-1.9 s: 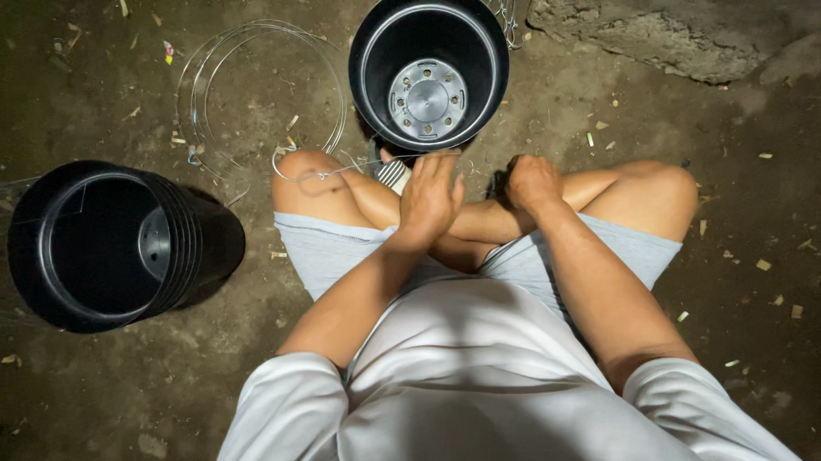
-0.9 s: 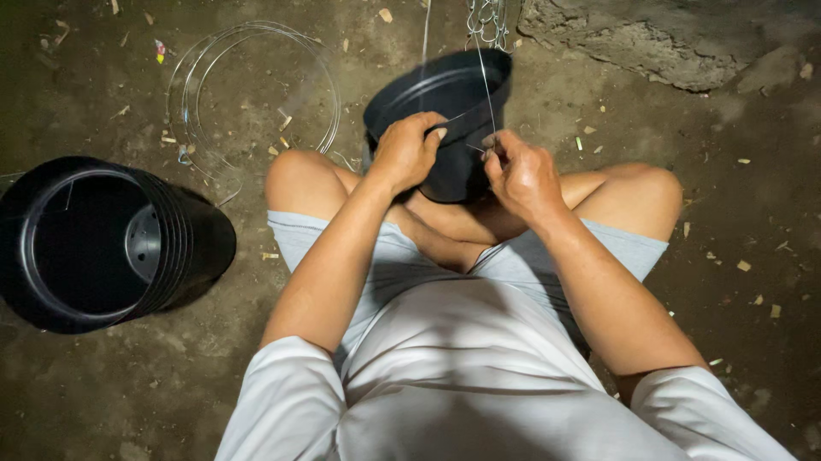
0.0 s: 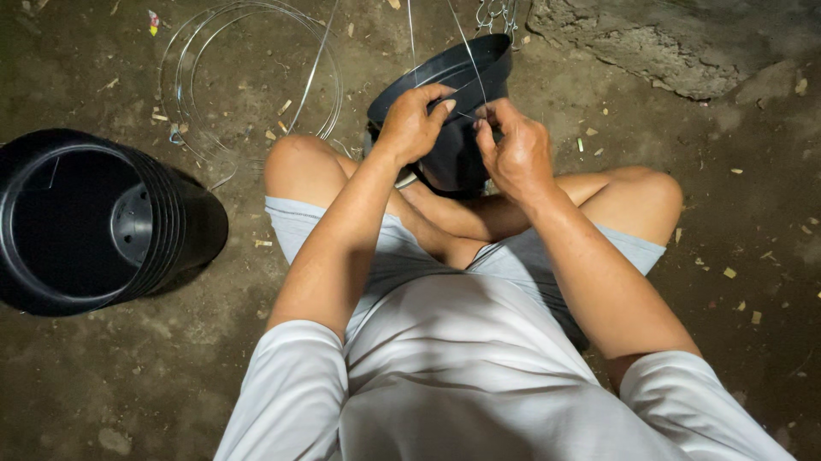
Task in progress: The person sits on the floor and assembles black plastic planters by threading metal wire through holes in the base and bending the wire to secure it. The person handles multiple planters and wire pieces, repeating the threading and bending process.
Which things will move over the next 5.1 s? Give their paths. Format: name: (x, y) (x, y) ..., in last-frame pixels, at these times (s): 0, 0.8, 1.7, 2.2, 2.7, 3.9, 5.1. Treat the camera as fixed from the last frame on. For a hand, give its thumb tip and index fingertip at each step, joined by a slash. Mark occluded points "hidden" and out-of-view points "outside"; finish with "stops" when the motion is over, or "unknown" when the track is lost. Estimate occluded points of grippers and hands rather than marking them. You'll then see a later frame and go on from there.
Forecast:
black plastic planter: (444, 113) (444, 113) (458, 116) stops
left hand: (452, 104)/(452, 93) (457, 106)/(454, 96) (484, 103)/(478, 105) (486, 113)/(484, 112) (483, 120)/(484, 118) (479, 138)/(474, 129) (482, 140)/(476, 129)
right hand: (481, 122)/(482, 113) (479, 121)/(483, 112) (485, 129)/(500, 123) (487, 136)/(504, 104) (486, 142)/(498, 122) (489, 142)/(498, 125) (486, 124)/(488, 123)

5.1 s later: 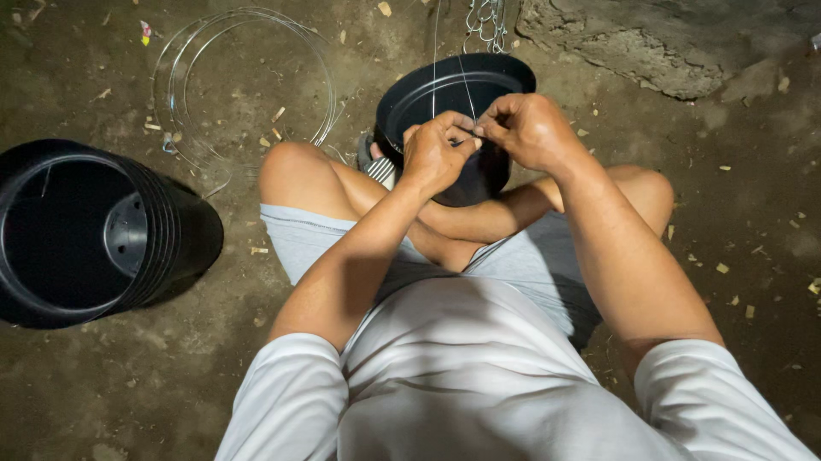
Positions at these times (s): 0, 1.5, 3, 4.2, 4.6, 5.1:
black plastic planter: (457, 123) (457, 120) (465, 117) (481, 115) (468, 118) (508, 123)
metal wire hanger: (464, 79) (479, 68) (487, 54) (482, 64) (463, 68) (472, 77)
left hand: (477, 142)/(471, 131) (498, 108)/(494, 104) (502, 107)/(497, 103) (396, 121)/(387, 106) (405, 139)/(411, 133) (459, 159)/(464, 152)
right hand: (482, 126)/(483, 126) (505, 133)/(508, 129) (506, 140)/(503, 132) (524, 146)/(527, 141) (528, 130)/(540, 126) (558, 120)/(566, 111)

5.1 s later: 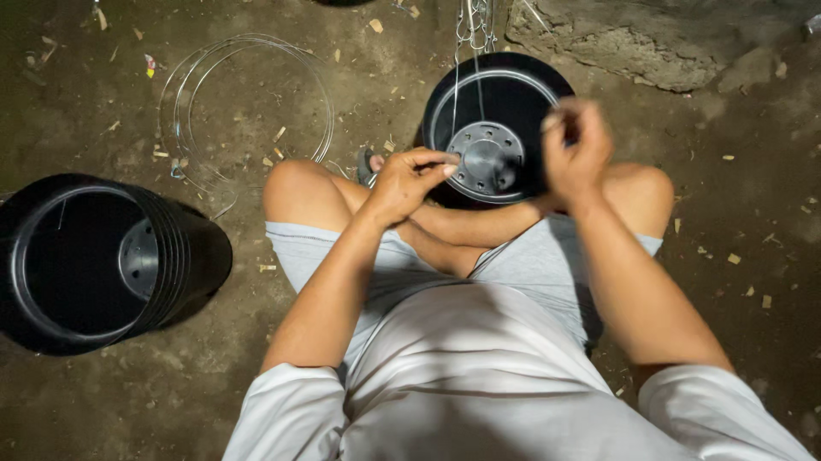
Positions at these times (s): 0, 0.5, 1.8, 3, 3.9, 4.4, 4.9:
black plastic planter: (496, 131) (498, 131) (453, 126) (457, 119) (454, 129) stops
metal wire hanger: (457, 90) (482, 90) (448, 90) (390, 80) (410, 73) (399, 79) (396, 74)
left hand: (452, 170)/(456, 162) (486, 203)/(491, 193) (453, 138)/(454, 129) (462, 136)/(458, 128) (466, 152)/(464, 145) (466, 162)/(463, 159) (465, 159)/(460, 145)
right hand: (547, 123)/(554, 114) (480, 215)/(478, 207) (503, 161)/(506, 164) (474, 143)/(481, 142) (471, 160)/(487, 143) (472, 165)/(489, 150) (472, 165)/(491, 150)

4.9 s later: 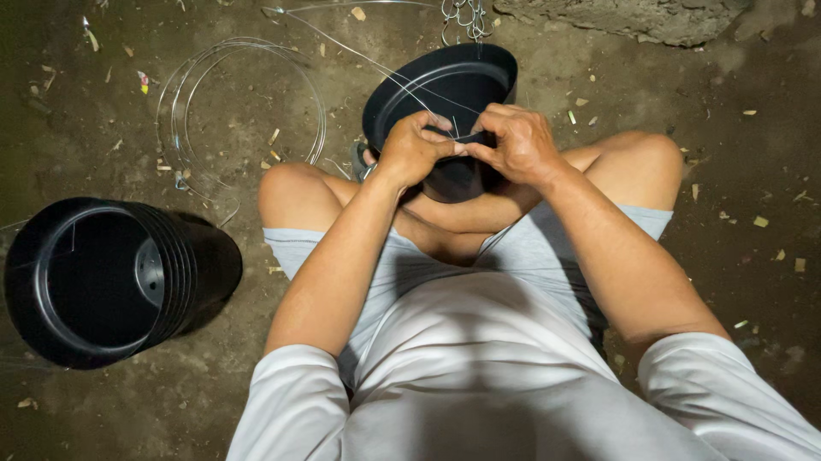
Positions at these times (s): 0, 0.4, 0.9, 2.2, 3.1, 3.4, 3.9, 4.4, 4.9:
black plastic planter: (441, 115) (442, 116) (441, 114) (437, 120) (442, 120) (443, 120) (438, 113) (449, 101) (438, 121)
metal wire hanger: (375, 64) (379, 71) (380, 64) (407, 51) (413, 49) (411, 49) (390, 47) (398, 42) outside
left hand: (457, 145)/(450, 130) (462, 143)/(452, 134) (458, 137)/(452, 127) (458, 111)/(458, 108) (464, 109)/(457, 109) (463, 109)/(458, 110) (461, 117)/(456, 115) outside outside
right hand: (464, 151)/(482, 133) (466, 147)/(483, 128) (460, 131)/(464, 123) (460, 140)/(473, 139) (471, 140)/(466, 137) (469, 142)/(469, 141) (465, 155)/(464, 147) (453, 177)/(454, 169) (489, 82)/(504, 44)

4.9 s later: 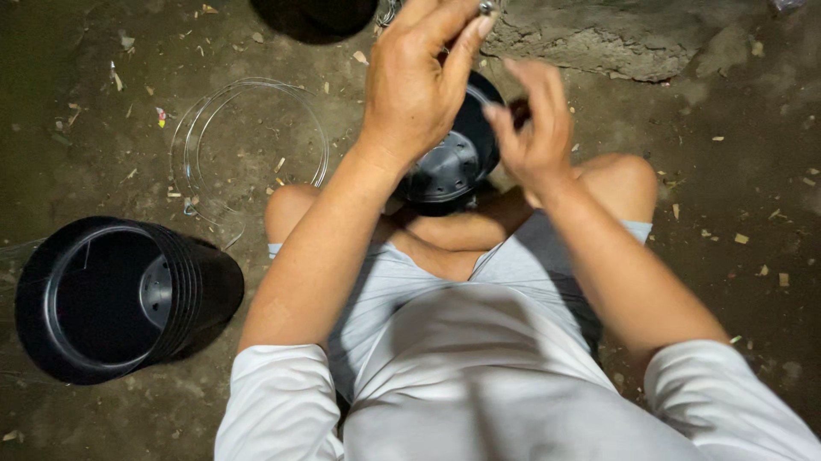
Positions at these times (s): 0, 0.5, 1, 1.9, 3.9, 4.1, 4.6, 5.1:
black plastic planter: (443, 141) (438, 141) (449, 140) (464, 139) (99, 238) (65, 285) (102, 306) (106, 306)
metal wire hanger: (477, 19) (453, 38) (463, 48) (474, 65) outside hidden hidden hidden
left hand: (479, 18)/(477, 3) (450, 38)/(452, 23) (464, 32)/(461, 48) (478, 72)/(474, 57) outside outside outside outside
right hand: (488, 112)/(501, 80) (484, 112)/(479, 105) (483, 136)/(490, 121) (422, 206)/(420, 201) (150, 249)/(142, 218) (116, 305)/(125, 266) (195, 360)/(173, 324) (283, 292)/(262, 279)

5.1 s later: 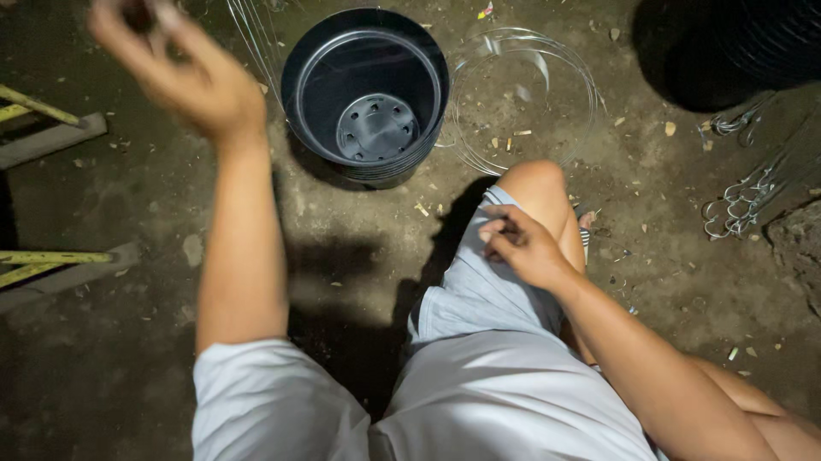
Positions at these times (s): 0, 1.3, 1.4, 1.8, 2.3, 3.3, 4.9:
left hand: (185, 44)/(160, 24) (360, 166)/(344, 159) (363, 165)/(347, 158) (374, 143)/(364, 122) (385, 38)/(369, 24) outside unknown
right hand: (489, 237)/(484, 211) outside outside outside (685, 344)/(708, 335) (686, 358)/(702, 351) (698, 370)/(712, 366)

